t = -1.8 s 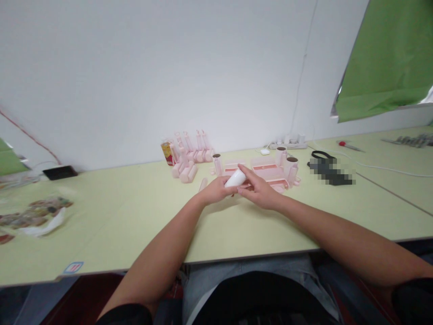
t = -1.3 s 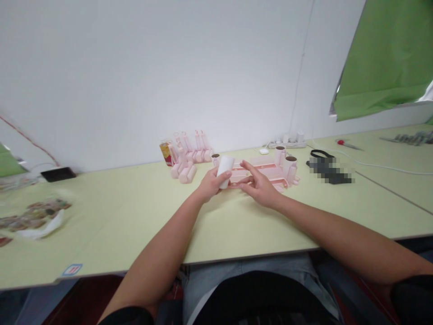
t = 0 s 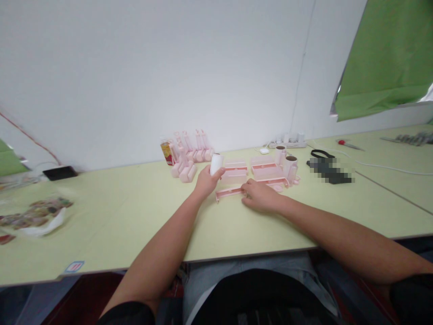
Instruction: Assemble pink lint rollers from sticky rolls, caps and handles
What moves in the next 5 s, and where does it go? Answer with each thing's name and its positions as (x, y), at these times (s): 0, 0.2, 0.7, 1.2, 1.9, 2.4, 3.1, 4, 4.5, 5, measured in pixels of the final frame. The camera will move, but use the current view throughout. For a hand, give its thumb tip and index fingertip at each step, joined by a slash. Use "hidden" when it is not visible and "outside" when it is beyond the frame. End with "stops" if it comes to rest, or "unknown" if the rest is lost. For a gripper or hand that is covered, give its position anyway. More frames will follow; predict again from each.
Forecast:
white sticky roll: (216, 164) (217, 165) (221, 168) (228, 173) (231, 179) (233, 183) (231, 183) (233, 188) stops
pink roller frame: (231, 192) (230, 196) (231, 200) (236, 209) (239, 202) (239, 196) (238, 194) (239, 199) stops
left hand: (224, 169)/(219, 172) (225, 169)/(221, 173) (225, 167)/(224, 173) (231, 174)/(230, 180) (233, 176)/(236, 190) (235, 181)/(236, 187) (235, 187)/(238, 183) (232, 200)/(236, 195) (231, 203)/(234, 198) (231, 206)/(234, 199)
right hand: (244, 198)/(244, 193) (247, 199)/(245, 198) (246, 191)/(241, 188) (244, 189)/(249, 193) (245, 182)/(252, 185) (244, 177)/(253, 184) (243, 177)/(246, 176) (241, 180)/(245, 178) (240, 183)/(244, 178) (239, 186)/(245, 179)

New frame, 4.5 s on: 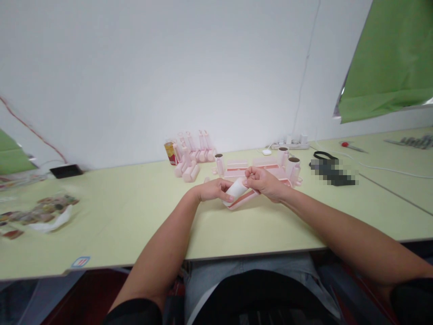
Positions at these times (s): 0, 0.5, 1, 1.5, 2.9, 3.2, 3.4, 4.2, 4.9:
left hand: (234, 202)/(237, 198) (234, 205)/(237, 199) (235, 203)/(236, 199) (234, 202)/(235, 197) (244, 197)/(241, 191) stops
right hand: (243, 183)/(247, 178) (242, 185)/(248, 179) (243, 184)/(248, 180) (243, 183)/(249, 179) (240, 188)/(243, 186) stops

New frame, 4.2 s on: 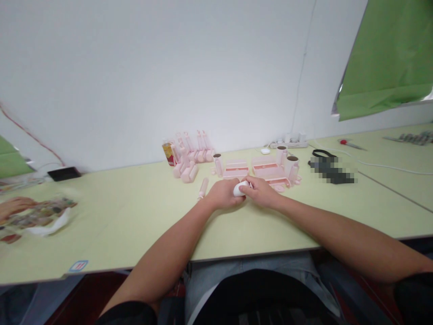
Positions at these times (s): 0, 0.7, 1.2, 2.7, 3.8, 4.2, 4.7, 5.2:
white sticky roll: (240, 188) (240, 188) (240, 187) (246, 179) (248, 188) stops
pink roller frame: hidden hidden hidden (239, 184) (239, 190) stops
left hand: (243, 199)/(239, 191) (244, 199)/(239, 191) (244, 199)/(239, 191) (236, 176)/(239, 188) (217, 170)/(213, 178) (217, 168)/(214, 176) (220, 170)/(217, 178) (223, 171)/(219, 180)
right hand: (241, 188)/(241, 188) (241, 188)/(240, 188) (241, 188)/(240, 188) (239, 193)/(241, 176) (239, 195)/(238, 178) (239, 195)/(237, 177) (238, 199)/(237, 184) (239, 197)/(237, 181)

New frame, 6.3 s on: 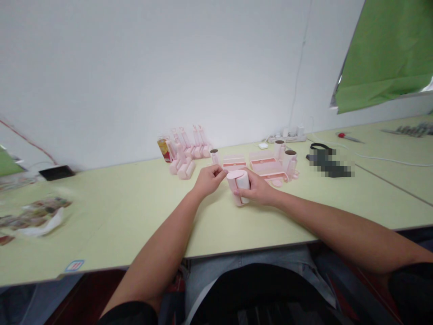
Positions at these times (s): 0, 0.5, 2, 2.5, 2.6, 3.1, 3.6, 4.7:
left hand: (227, 171)/(222, 178) (229, 175)/(226, 181) (233, 181)/(230, 185) (232, 179)/(230, 185) (231, 178)/(230, 185) (231, 175)/(228, 186) (229, 172)/(228, 184) (232, 171)/(228, 183)
right hand: (235, 193)/(233, 176) (235, 193)/(234, 176) (235, 191)/(233, 175) (236, 190)/(234, 175) (236, 190)/(234, 175) (235, 189)/(234, 174) (236, 187)/(235, 174) (236, 180)/(236, 173)

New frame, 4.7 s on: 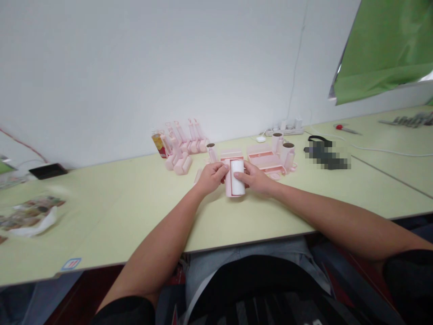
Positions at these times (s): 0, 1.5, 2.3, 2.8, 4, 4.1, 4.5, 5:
left hand: (229, 166)/(224, 177) (238, 182)/(234, 162) (235, 174)/(235, 164) (234, 175)/(234, 164) (234, 173)/(234, 166) (234, 173)/(234, 166) (234, 172)/(234, 167) (232, 173)/(233, 169)

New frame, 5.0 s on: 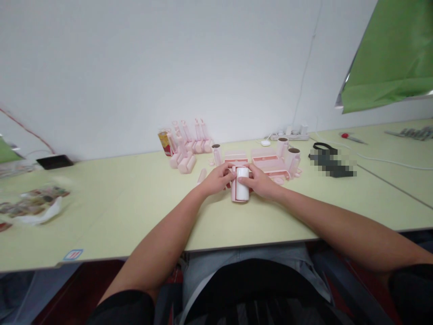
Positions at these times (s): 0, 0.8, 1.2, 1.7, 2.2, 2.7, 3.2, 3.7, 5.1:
white sticky roll: (242, 183) (234, 182) (236, 181) (230, 158) (209, 151) (207, 150) (211, 153) (216, 156) (232, 167)
pink roller frame: (233, 184) (227, 180) (229, 180) (222, 160) (203, 157) (201, 157) (204, 157) (208, 157) (225, 166)
translucent pink roller cover: hidden hidden hidden (238, 170) (238, 170) (235, 173) (233, 182) (242, 170) (242, 167)
left hand: (237, 174)/(238, 171) (234, 170)/(238, 166) (236, 170)/(232, 169) (224, 159)/(221, 151) (202, 148)/(206, 150) (200, 148)/(203, 149) (204, 150)/(206, 150) (210, 152)/(210, 150) (227, 162)/(226, 155)
right hand: (238, 179)/(239, 170) (238, 177)/(238, 169) (240, 174)/(240, 168) (251, 160)/(253, 151) (245, 173)/(240, 161) (239, 184)/(234, 170) (237, 191)/(232, 179) (243, 175)/(244, 159) (241, 173)/(246, 154)

